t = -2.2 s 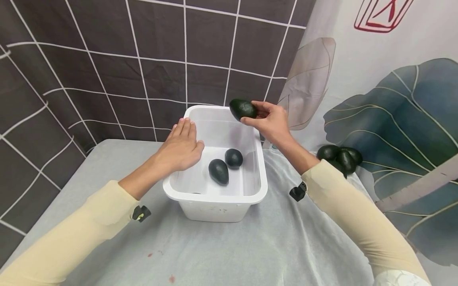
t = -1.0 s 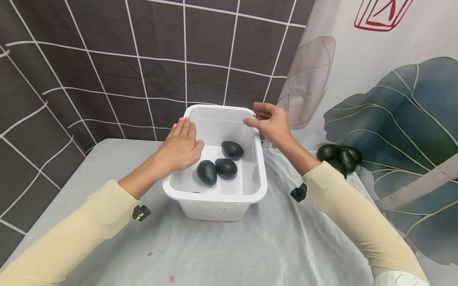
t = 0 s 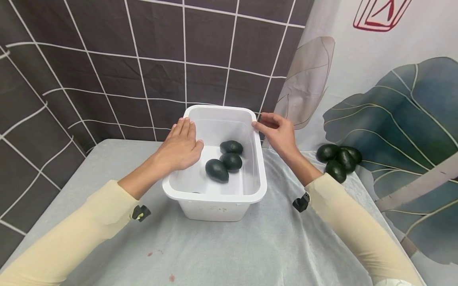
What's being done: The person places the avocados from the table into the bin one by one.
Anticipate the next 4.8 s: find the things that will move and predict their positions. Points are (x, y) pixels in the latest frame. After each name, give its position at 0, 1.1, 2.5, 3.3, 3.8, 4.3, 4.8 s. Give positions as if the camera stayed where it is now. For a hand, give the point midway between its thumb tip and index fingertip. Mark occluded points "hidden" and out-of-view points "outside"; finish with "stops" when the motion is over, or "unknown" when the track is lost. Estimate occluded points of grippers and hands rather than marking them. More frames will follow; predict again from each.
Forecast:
right hand: (261, 119) (273, 130) (288, 141) (293, 146) (298, 147) (311, 148) (321, 150)

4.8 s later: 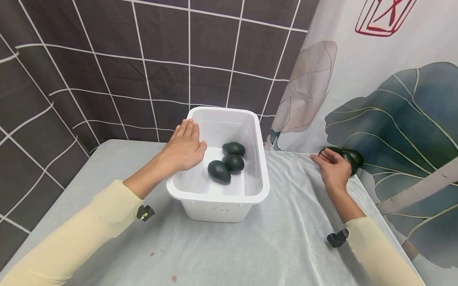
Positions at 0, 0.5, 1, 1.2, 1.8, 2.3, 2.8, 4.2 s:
right hand: (323, 152) (330, 154) (338, 155) (341, 157) (347, 162) (348, 168) (346, 173) (341, 170)

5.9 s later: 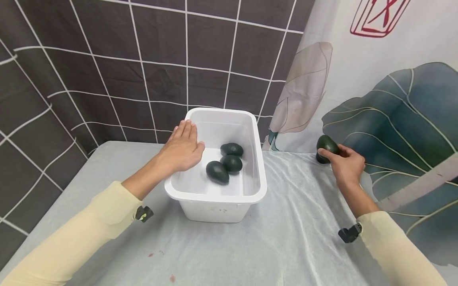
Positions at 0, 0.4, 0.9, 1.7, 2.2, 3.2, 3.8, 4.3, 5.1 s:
dark green avocado: (328, 147) (323, 141) (318, 134) (308, 126) (299, 119) (275, 110) (258, 108) (248, 108) (234, 113)
right hand: (335, 146) (330, 140) (324, 132) (313, 124) (304, 119) (278, 110) (262, 109) (252, 109) (238, 114)

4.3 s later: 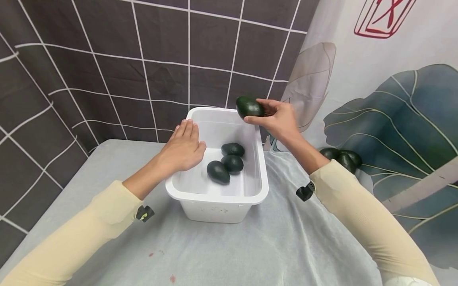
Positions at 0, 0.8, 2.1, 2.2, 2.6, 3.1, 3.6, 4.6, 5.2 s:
dark green avocado: (250, 108) (236, 113) (202, 160) stops
right hand: (254, 109) (240, 114) (253, 115) (254, 116) (258, 119) (264, 123) (271, 126) (278, 137) (283, 142)

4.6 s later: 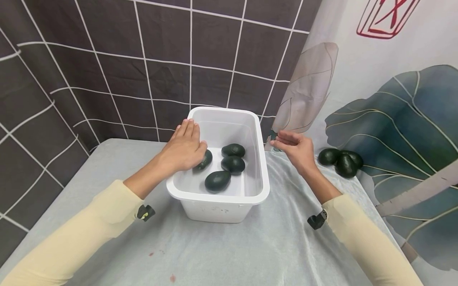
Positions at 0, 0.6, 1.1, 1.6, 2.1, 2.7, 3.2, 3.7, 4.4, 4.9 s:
right hand: (279, 137) (284, 142) (291, 144) (295, 147) (301, 150) (308, 151) (314, 152) (320, 154) (336, 154) (349, 154)

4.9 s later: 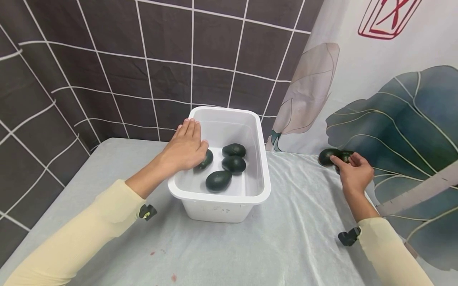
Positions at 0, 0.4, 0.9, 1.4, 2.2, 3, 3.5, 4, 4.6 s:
dark green avocado: (345, 162) (345, 162) (345, 162) (346, 165) (346, 164) (350, 164) (353, 162) (352, 158) (344, 151)
right hand: (349, 154) (355, 156) (359, 160) (359, 164) (355, 169) (358, 169) (360, 165) (358, 160) (352, 153)

